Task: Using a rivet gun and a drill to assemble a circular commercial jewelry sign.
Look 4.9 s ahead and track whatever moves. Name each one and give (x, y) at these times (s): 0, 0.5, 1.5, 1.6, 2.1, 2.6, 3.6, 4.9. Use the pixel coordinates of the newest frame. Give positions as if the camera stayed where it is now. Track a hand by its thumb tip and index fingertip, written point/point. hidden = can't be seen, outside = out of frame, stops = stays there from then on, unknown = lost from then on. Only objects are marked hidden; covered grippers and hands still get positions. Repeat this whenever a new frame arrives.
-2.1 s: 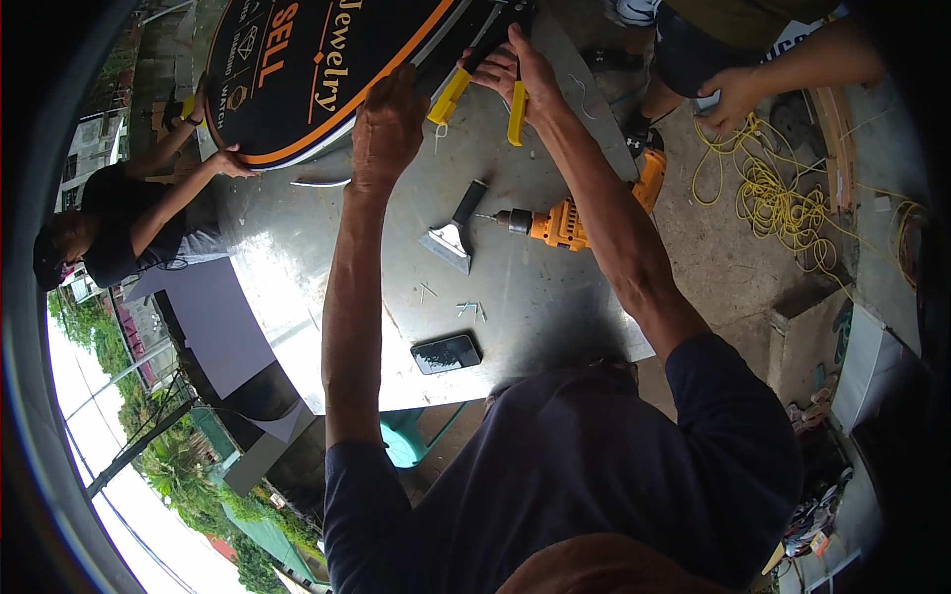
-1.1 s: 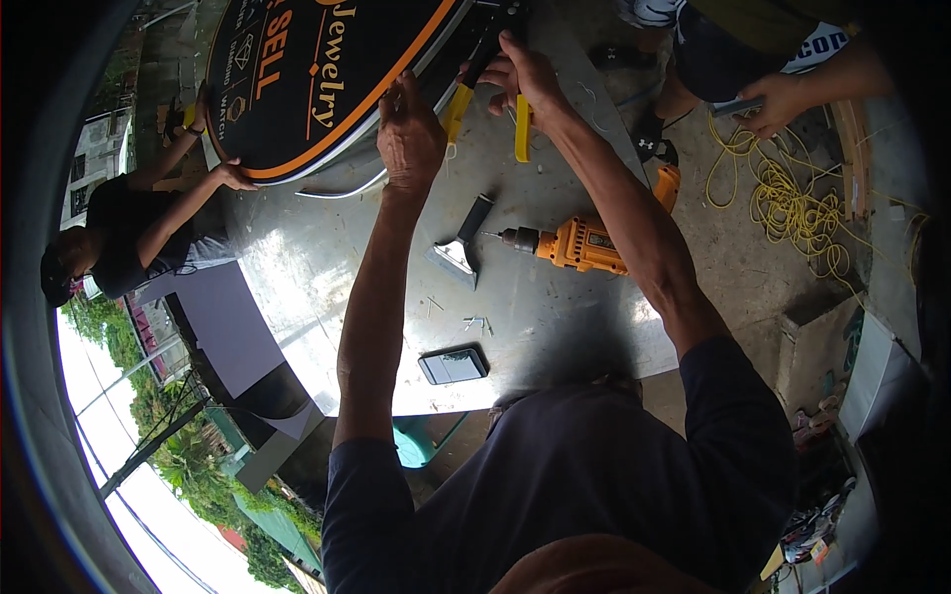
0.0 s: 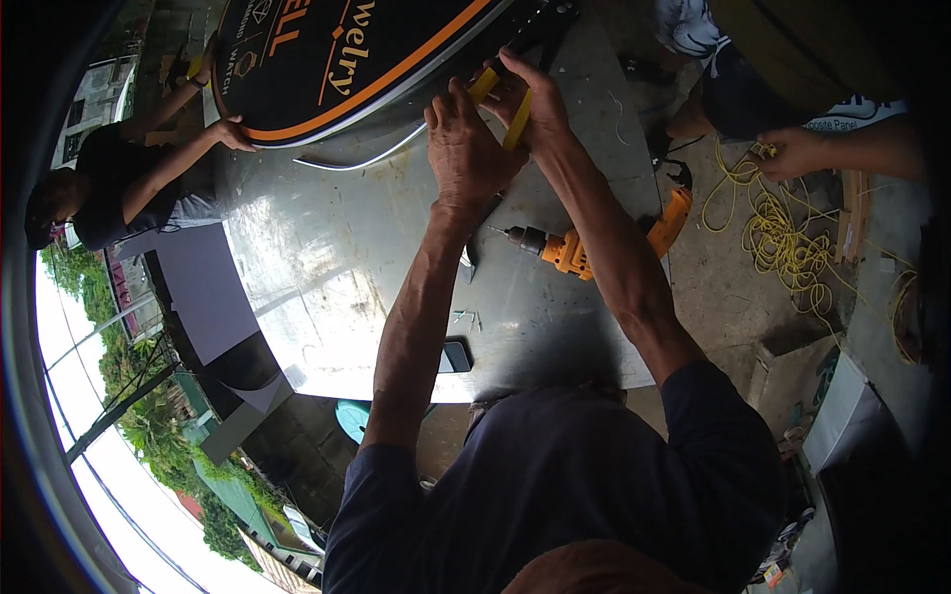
black rivet gun with yellow handles: (520, 62) (528, 54) (535, 45) (536, 48) (535, 48) (540, 37) (526, 45) (545, 328)
left hand: (516, 142)/(463, 82) (490, 125)/(479, 100) (546, 148)/(476, 82) (531, 142)/(487, 84) (473, 112)/(467, 82) (467, 103)/(460, 86) (510, 133)/(479, 93) (523, 342)/(550, 320)
right hand: (505, 55)/(488, 63) (515, 47)/(510, 70) (520, 59)/(501, 60) (509, 54)/(497, 60) (534, 56)/(530, 74) (577, 67)/(564, 65) (494, 49)/(495, 53) (530, 349)/(545, 336)

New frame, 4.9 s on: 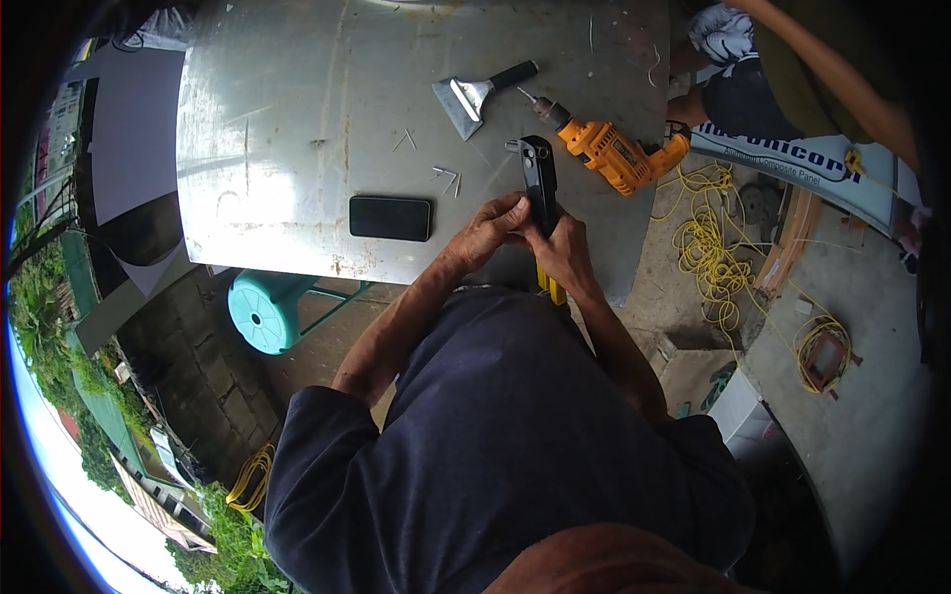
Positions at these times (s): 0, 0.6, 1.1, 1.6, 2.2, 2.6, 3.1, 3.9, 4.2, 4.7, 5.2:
black rivet gun with yellow handles: (542, 200) (542, 218) (329, 223) (352, 234) (387, 225) (416, 229) (478, 230) (504, 237) (516, 221) (563, 200) (546, 211)
small silver blind rivet: hidden hidden hidden (454, 138) (469, 149) (465, 175) (510, 181) (528, 169) (533, 166) (558, 141) (523, 162)
left hand: (527, 199)/(540, 201) (530, 216)/(541, 220) (318, 235)/(327, 228) (341, 246)/(341, 238) (381, 237)/(372, 224) (422, 242)/(406, 223) (483, 243)/(467, 218) (506, 249)/(490, 228) (516, 236)/(498, 213) (553, 201)/(541, 198) (538, 215)/(528, 217)
right hand: (523, 216)/(534, 213) (560, 239)/(544, 229) (454, 147)/(454, 135) (457, 144)/(455, 139) (482, 148)/(475, 135) (483, 164)/(486, 153) (522, 163)/(521, 155) (536, 191)/(541, 183) (556, 206)/(560, 176) (565, 225)/(570, 206) (557, 227)/(563, 212)

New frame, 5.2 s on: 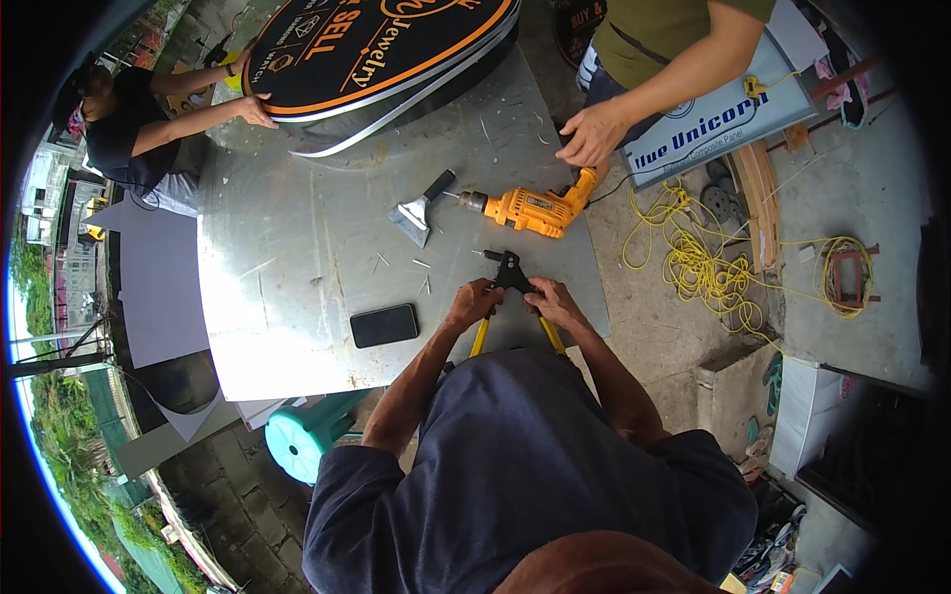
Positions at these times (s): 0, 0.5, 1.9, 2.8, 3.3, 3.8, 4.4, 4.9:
black rivet gun with yellow handles: (511, 285) (509, 290) (506, 303) (620, 305) (654, 327) (660, 318) (715, 291) (733, 281)
small silver blind rivet: (477, 252) (475, 256) (474, 267) (603, 250) (653, 266) (657, 265) (715, 243) (731, 238)
left hand: (502, 289)/(498, 296) (499, 300)/(487, 301) (494, 319)/(491, 310) (514, 315)/(515, 312) (444, 295)/(427, 285) (427, 279)/(425, 281) (432, 292)/(425, 290) (434, 302)/(429, 305)
right hand: (526, 295)/(528, 282) (523, 306)/(529, 290) (520, 301)/(507, 300) (648, 291)/(607, 282) (687, 316)/(651, 299) (693, 314)/(655, 298) (738, 287)/(711, 274) (753, 276)/(729, 265)

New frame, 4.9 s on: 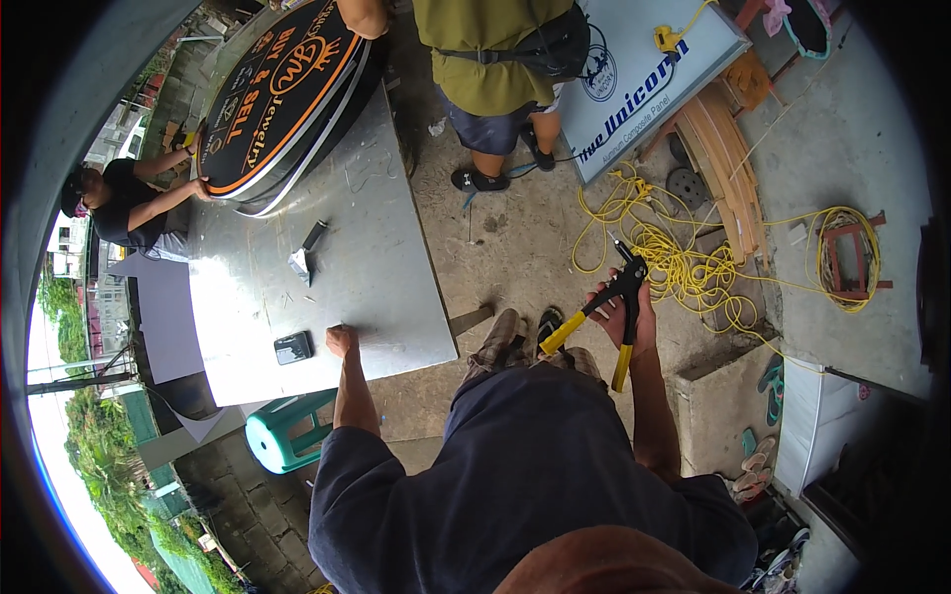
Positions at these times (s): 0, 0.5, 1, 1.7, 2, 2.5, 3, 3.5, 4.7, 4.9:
black rivet gun with yellow handles: (620, 291) (601, 234) (563, 187) (599, 198) (600, 198) (610, 210) (612, 225) (620, 229) (634, 200) (634, 202)
small silver blind rivet: (612, 236) (582, 187) hidden hidden hidden hidden hidden hidden hidden hidden
left hand: (343, 326)/(341, 329) (351, 334)/(345, 334) (329, 176)/(331, 182) (301, 138)/(304, 143) (300, 140)/(302, 145) (300, 144)/(298, 147) stops
right hand: (651, 282)/(613, 270) (627, 220)/(590, 220) (582, 162)/(550, 175) (617, 177)/(590, 187) (620, 176)/(593, 187) (636, 195)/(606, 194) (641, 209)/(609, 206) (647, 214)/(616, 209) (669, 189)/(633, 175) (661, 190)/(631, 182)

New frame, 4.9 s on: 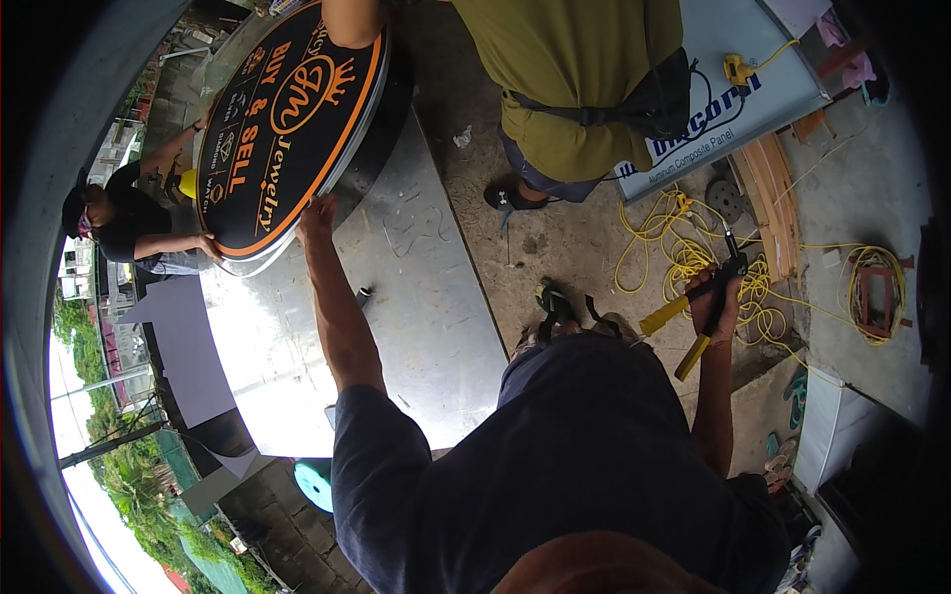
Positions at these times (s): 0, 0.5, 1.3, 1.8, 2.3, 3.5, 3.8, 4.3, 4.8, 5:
black rivet gun with yellow handles: (715, 288) (711, 299) (715, 328) (696, 346) (669, 294) hidden hidden hidden (665, 291) (663, 290)
right hand: (744, 280)/(713, 264) (731, 282)/(714, 280) (726, 309)/(714, 318) (696, 330)/(691, 346) (662, 295)/(662, 309) (657, 270)/(663, 284) (654, 269)/(660, 284) (655, 275)/(659, 290) (656, 289)/(656, 303) (660, 278)/(659, 294)

